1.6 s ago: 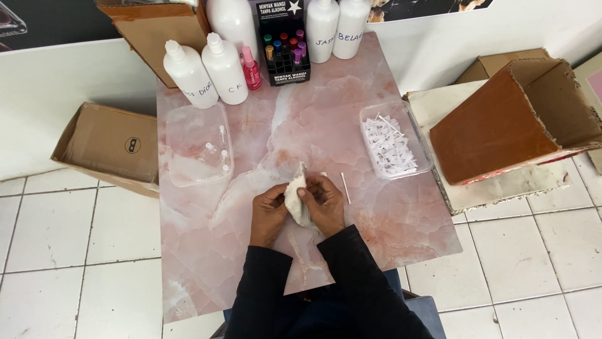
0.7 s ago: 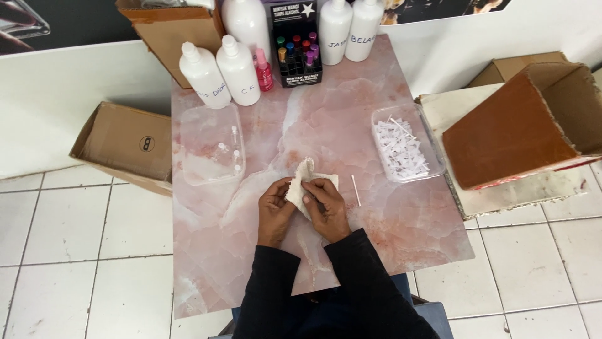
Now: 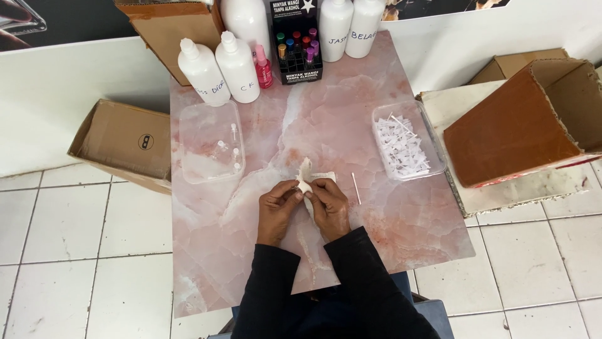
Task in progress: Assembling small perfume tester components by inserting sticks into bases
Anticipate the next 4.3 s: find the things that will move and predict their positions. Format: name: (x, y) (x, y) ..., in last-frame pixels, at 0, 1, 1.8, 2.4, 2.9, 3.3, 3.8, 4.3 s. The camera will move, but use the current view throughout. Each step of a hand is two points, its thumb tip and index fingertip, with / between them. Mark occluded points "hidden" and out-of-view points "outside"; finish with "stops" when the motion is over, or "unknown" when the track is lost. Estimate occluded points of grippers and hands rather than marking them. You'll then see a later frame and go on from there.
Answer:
off-white cloth: (306, 181) (306, 185) (300, 183) (305, 198) (309, 194) (329, 179) (304, 189) (299, 200)
left hand: (304, 193)/(300, 182) (305, 191)/(308, 183) (308, 193)/(304, 178) (300, 189)/(292, 178) (308, 193)/(304, 186) (308, 192)/(301, 181) (307, 193)/(298, 179) (295, 188)/(289, 176)
right hand: (308, 190)/(303, 180) (314, 188)/(312, 178) (307, 188)/(303, 177) (304, 200)/(301, 201) (306, 186)/(302, 187) (338, 163)/(334, 167) (302, 180)/(302, 182) (306, 187)/(297, 176)

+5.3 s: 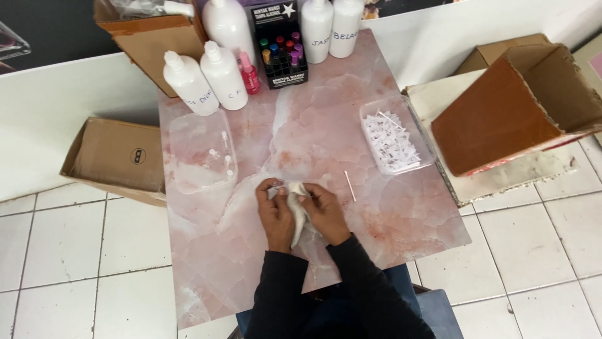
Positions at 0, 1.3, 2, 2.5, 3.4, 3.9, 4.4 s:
thin white stick: (349, 186) (315, 171) (305, 176) (304, 177) (305, 175) (303, 167) (298, 164)
small clear glass vial: (277, 190) (285, 174) (289, 177) (292, 177) (293, 179) (288, 169) (287, 166)
left hand: (279, 190)/(275, 182) (290, 175)/(286, 165) (293, 174)/(292, 165) (295, 177)/(291, 168) (300, 182)/(296, 171) (293, 175)/(291, 163) (291, 169)/(287, 162)
right hand: (299, 196)/(296, 186) (331, 172)/(327, 172) (312, 176)/(308, 176) (312, 178)/(308, 178) (316, 173)/(313, 176) (313, 164)/(311, 165) (307, 163)/(303, 164)

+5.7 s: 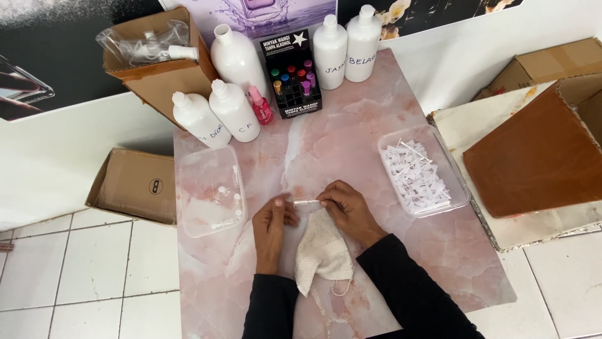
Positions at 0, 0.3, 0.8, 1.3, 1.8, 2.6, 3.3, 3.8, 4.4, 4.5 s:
left hand: (276, 198)/(289, 195) (295, 203)/(297, 201) (300, 213)/(292, 198) (274, 199)/(296, 203) (298, 209)/(297, 204) (296, 211)/(295, 199) (294, 210)/(293, 202) (281, 200)/(289, 196) (297, 212)/(287, 192) (299, 213)/(287, 192)

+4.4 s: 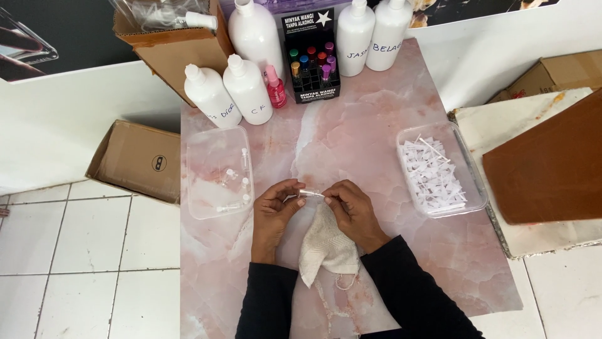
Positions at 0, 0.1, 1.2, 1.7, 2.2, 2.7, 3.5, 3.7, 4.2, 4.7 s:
left hand: (306, 201)/(297, 180) (308, 202)/(297, 179) (297, 195)/(298, 184) (299, 188)/(309, 193) (307, 200)/(314, 190) (298, 189)/(308, 192) (297, 192)/(305, 189) (296, 191)/(305, 190) (304, 196)/(306, 177) (299, 193)/(305, 189)

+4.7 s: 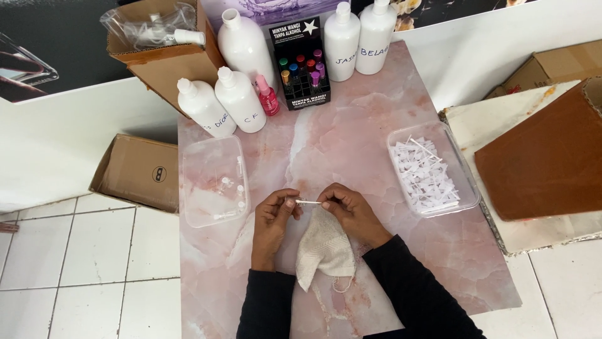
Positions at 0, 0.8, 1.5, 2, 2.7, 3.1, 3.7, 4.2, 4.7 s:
left hand: (292, 198)/(298, 194) (300, 203)/(305, 193) (291, 198)/(294, 178) (291, 198)/(298, 194) (298, 203)/(304, 198) (297, 197)/(304, 201) (298, 202)/(301, 193) (283, 195)/(301, 194) (291, 199)/(296, 192)

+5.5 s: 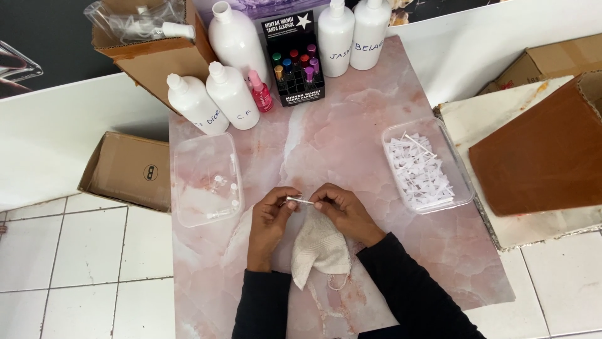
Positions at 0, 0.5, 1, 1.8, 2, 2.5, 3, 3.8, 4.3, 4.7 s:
thin white stick: (303, 201) (303, 197) (302, 200) (332, 185) (333, 186) (313, 192) (306, 195) (308, 199) (306, 204) (308, 198)
small clear glass vial: (293, 199) (294, 196) (291, 197) (304, 197) (306, 199) (299, 195) (289, 195) (293, 199) (291, 205) (293, 199)
left hand: (294, 200)/(298, 193) (298, 202)/(297, 189) (294, 199)/(295, 189) (302, 202)/(298, 194) (303, 202)/(300, 195) (299, 200)/(294, 191) (294, 197)/(289, 188) (296, 201)/(300, 192) (285, 191)/(297, 199) (294, 203)/(295, 190)
right hand: (315, 203)/(310, 206) (315, 199)/(309, 199) (315, 201)/(308, 203) (319, 191)/(322, 187) (321, 192)/(323, 190) (313, 200)/(311, 188) (320, 200)/(311, 196) stops

